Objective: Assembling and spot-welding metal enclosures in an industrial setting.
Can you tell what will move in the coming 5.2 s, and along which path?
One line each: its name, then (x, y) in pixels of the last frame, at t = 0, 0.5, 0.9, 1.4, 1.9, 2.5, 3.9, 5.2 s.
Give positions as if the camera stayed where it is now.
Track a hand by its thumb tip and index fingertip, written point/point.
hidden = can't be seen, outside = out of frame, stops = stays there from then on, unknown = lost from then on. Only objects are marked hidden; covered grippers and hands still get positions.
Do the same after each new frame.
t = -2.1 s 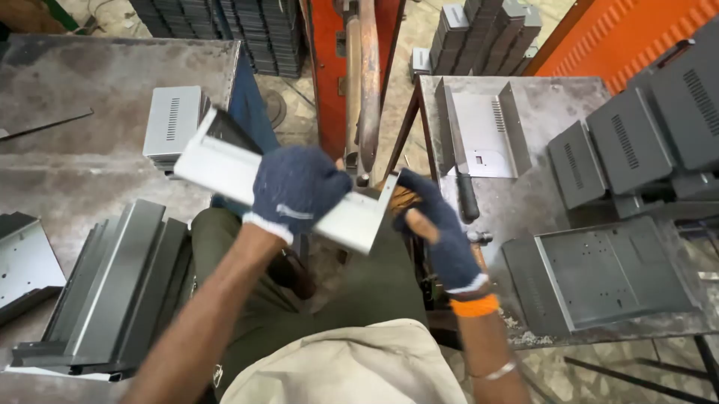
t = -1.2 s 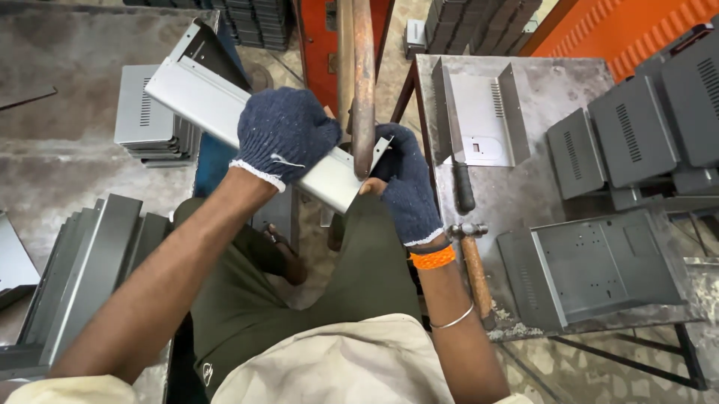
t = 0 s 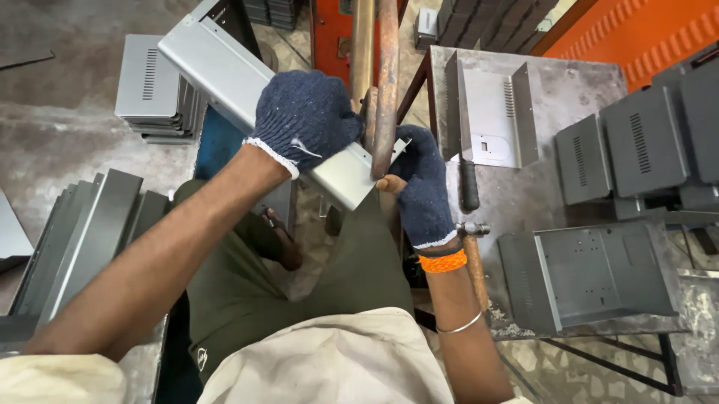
grey metal enclosure with vented ends: (275, 107) (285, 98) (289, 104) (296, 114) (318, 253) (405, 321) (619, 283) (594, 292)
left hand: (349, 119)/(331, 114) (365, 118)/(346, 110) (366, 115)/(352, 109) (367, 124)/(347, 126) (295, 183)/(279, 209) (447, 291)/(412, 328) (533, 309)/(552, 309) (515, 314)/(526, 302)
right hand: (378, 188)/(396, 135) (402, 153)/(405, 129) (406, 150)/(409, 126) (402, 157)/(406, 135) (346, 250)/(372, 199) (552, 272)/(514, 302) (682, 317)/(670, 341) (624, 343)/(606, 362)

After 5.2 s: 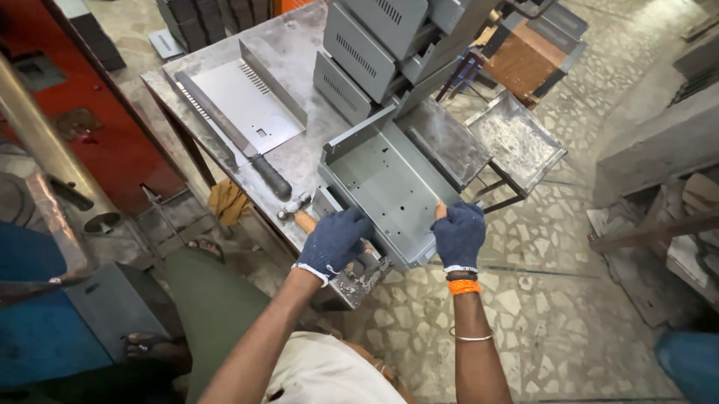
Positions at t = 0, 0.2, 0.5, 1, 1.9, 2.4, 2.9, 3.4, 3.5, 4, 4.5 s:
flat file with black handle: (233, 135) (233, 135) (233, 135) (227, 136) (101, 281) (90, 279) (105, 282) (94, 300) (82, 283) (59, 267) (102, 308)
left hand: (366, 247)/(365, 232) (365, 248)/(365, 233) (342, 238)/(349, 211) (227, 256)/(226, 256) outside/(20, 160) outside/(19, 175) outside/(16, 192) outside/(21, 218) outside/(4, 166) outside outside/(38, 183)
right hand: (438, 205)/(439, 227) (431, 200)/(437, 224) (368, 201)/(378, 207) (271, 186)/(262, 163) (110, 339)/(113, 338) (120, 332)/(126, 348) (126, 313)/(135, 338) (132, 329)/(147, 353) (118, 310)/(129, 335) (100, 299)/(110, 323) (143, 338)/(152, 359)

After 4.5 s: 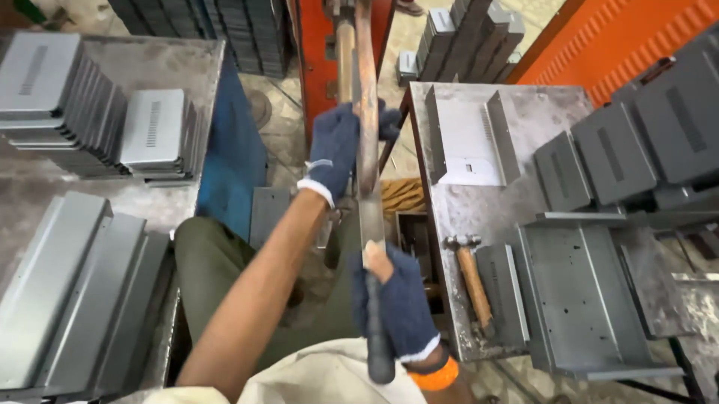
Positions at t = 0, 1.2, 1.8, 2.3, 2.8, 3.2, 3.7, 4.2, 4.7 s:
flat file with black handle: (371, 219) (341, 181) (436, 251) (454, 137) (452, 135) (441, 141) stops
bent sheet-metal enclosure body with holes: (47, 290) (47, 290) (47, 290) (47, 290) (47, 290) (47, 290) (39, 253) (116, 143) (260, 145)
small vented metal end panel: (153, 126) (153, 126) (153, 126) (153, 126) (153, 126) (153, 126) (153, 126) (153, 126) (160, 104)
left hand: (357, 111)/(371, 114) (269, 153)/(275, 142) (345, 246)/(353, 242) (337, 230)/(338, 241) (348, 226)/(349, 229) (261, 203)/(259, 190) (90, 254)/(19, 232) (147, 166)/(107, 100) (145, 120)/(133, 127)
right hand: (370, 255)/(363, 273) (440, 225)/(405, 195) (453, 328)/(466, 298) (453, 168)/(461, 157) (452, 175)/(463, 157) (328, 221)/(333, 218) (229, 237)/(230, 230) (229, 204)/(230, 132) (267, 179)/(305, 150)

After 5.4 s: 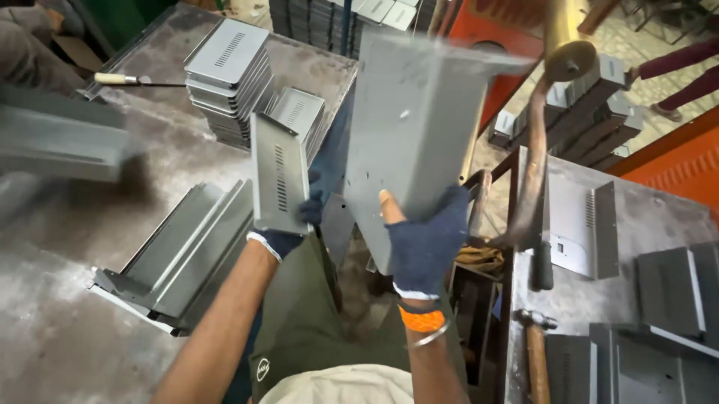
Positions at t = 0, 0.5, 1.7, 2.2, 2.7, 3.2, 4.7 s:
bent sheet-metal enclosure body with holes: (416, 146) outside (546, 262) (540, 259) (546, 258) (566, 219) (559, 213)
small vented metal end panel: (280, 174) (365, 261) (432, 255) (426, 256) (446, 249) (453, 207) (458, 211)
left hand: (275, 169)/(315, 174) (354, 242)/(392, 250) (430, 236)/(438, 254) (424, 241)/(427, 262) (454, 240)/(450, 246) (469, 269)/(439, 204) (473, 282)/(438, 200)
right hand: (386, 198)/(431, 185) outside (507, 321)/(492, 303) (511, 311)/(502, 293) (510, 303)/(510, 287) (534, 238)/(539, 245) (541, 248)/(539, 242)

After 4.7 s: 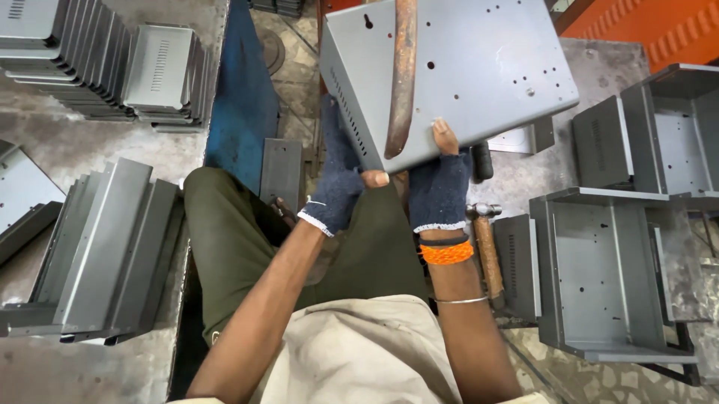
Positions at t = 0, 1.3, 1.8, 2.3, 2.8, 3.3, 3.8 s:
bent sheet-metal enclosure body with holes: (449, 73) (457, 68) (451, 67) (447, 60) (451, 60) (458, 69) (447, 101)
small vented metal end panel: (348, 107) (352, 104) (350, 99) (345, 94) (350, 99) (354, 118) (418, 191)
left hand: (383, 184)/(325, 99) (382, 193)/(327, 95) (386, 184)/(332, 92) (386, 175)/(328, 91) (383, 181)/(333, 94) (379, 157)/(320, 92) (353, 133)/(366, 94)
right hand: (443, 124)/(443, 118) (458, 126)/(454, 116) (444, 122)/(441, 108) (437, 119)/(435, 109) (440, 126)/(442, 106) (458, 118)/(460, 109) (505, 127)/(494, 129)

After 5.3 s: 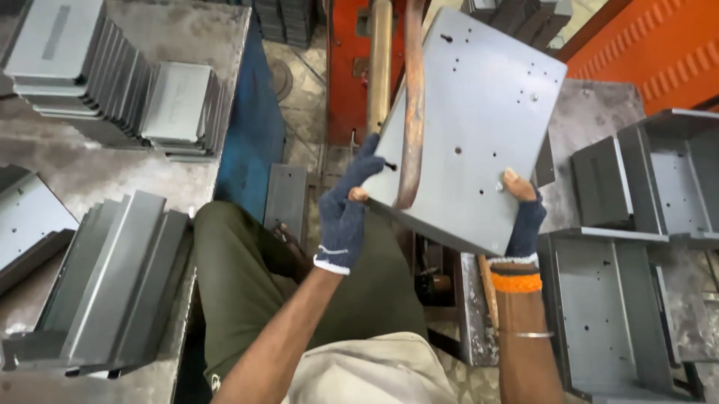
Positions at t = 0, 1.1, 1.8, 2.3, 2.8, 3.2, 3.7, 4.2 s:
bent sheet-metal enclosure body with holes: (463, 132) (457, 123) (406, 115) (392, 96) (398, 197) (415, 212) (482, 176) (485, 177)
small vented metal end panel: (433, 233) (438, 220) (373, 210) (359, 190) (347, 180) (366, 190) (377, 184) (379, 189)
left hand: (368, 189)/(388, 169) (401, 213)/(364, 153) (334, 193)/(314, 150) (305, 157)/(291, 129) (394, 171)/(337, 147) (398, 177)/(377, 132) (394, 203)/(379, 138) (393, 209)/(384, 144)
right hand: (505, 185)/(492, 172) (511, 150)/(497, 146) (456, 155)/(454, 144) (449, 142)/(445, 125) (438, 185)/(480, 174) (416, 144)/(422, 157) (435, 157)/(451, 165) (437, 156)/(460, 177)

